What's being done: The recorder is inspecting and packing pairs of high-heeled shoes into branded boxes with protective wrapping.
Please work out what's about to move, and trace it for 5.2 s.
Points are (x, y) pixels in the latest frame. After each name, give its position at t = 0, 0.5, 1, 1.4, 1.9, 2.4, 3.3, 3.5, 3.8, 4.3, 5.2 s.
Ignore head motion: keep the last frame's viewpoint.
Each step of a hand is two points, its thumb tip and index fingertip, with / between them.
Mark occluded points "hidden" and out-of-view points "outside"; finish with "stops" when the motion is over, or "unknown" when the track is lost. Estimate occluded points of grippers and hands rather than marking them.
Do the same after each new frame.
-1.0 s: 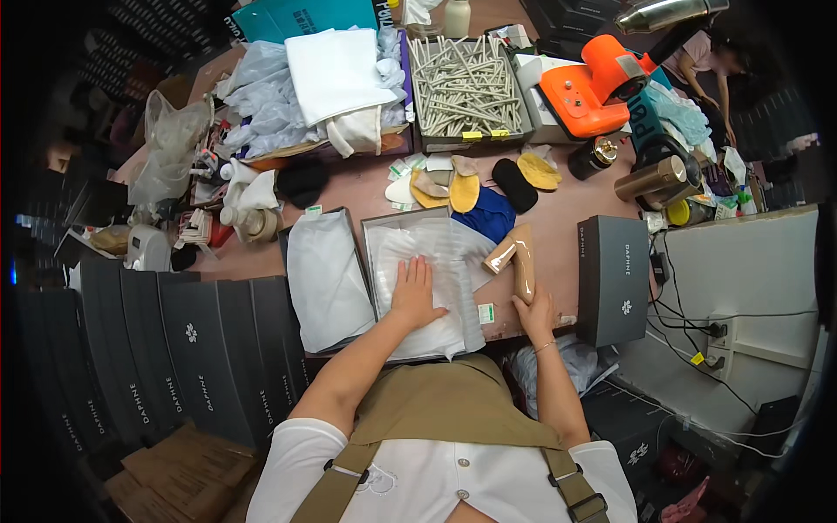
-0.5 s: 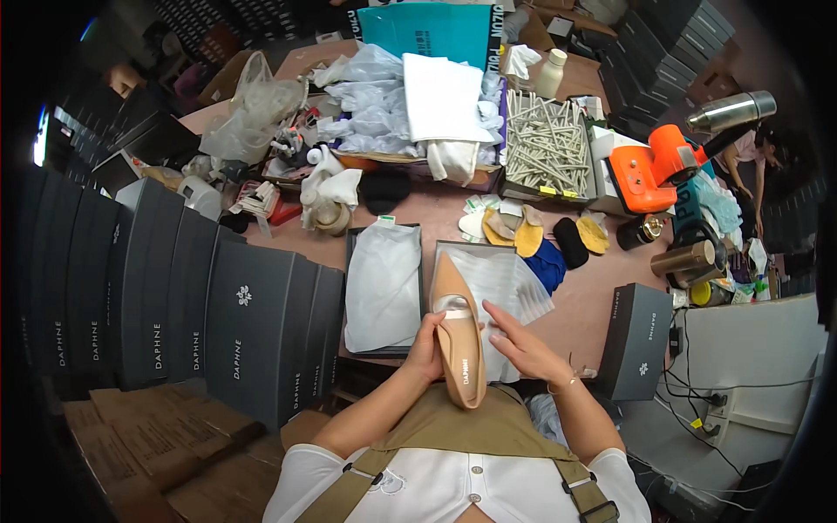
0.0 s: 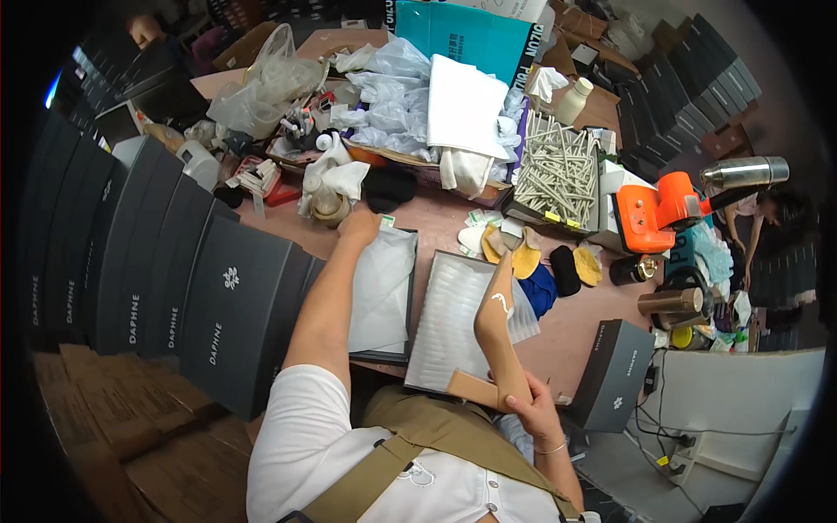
beige patent high-heeled shoe: (497, 337) (437, 394) (428, 415) (435, 451) (462, 395) (503, 343) hidden hidden hidden hidden hidden
white translucent dust bag: (383, 288) (376, 330) (375, 357) (397, 389) (454, 389) (477, 345) (460, 303) (474, 308) (460, 301) hidden hidden
white ribbed foam wrapping sheet: (458, 314) (458, 314) (458, 314) (458, 314) (458, 314) (458, 314) (458, 314) (513, 325) (509, 348) (448, 319) (430, 309)
dark gray Daphne shoebox lid: (386, 295) (386, 295) (386, 295) (386, 295) (386, 295) (386, 295) (386, 295) (386, 295) (386, 295) (371, 286) (483, 311)
left hand: (383, 219)/(374, 215) (378, 383)/(366, 385) (368, 392)/(378, 376) (402, 465)/(416, 454) (428, 484)/(447, 489) (425, 441)/(426, 391) (473, 322)/(464, 305) (490, 333)/(465, 302) (476, 324)/(470, 321) (393, 343)/(390, 329) (421, 386)/(437, 341)
right hand: (506, 400)/(503, 371) (482, 393)/(456, 395) (473, 417)/(437, 415) (468, 474)/(447, 436) (467, 438)/(470, 406) (444, 430)/(445, 405) (469, 348)/(495, 320) (516, 344)/(520, 340) (548, 334)/(533, 327) (427, 351)/(444, 314) (526, 346)/(515, 328)

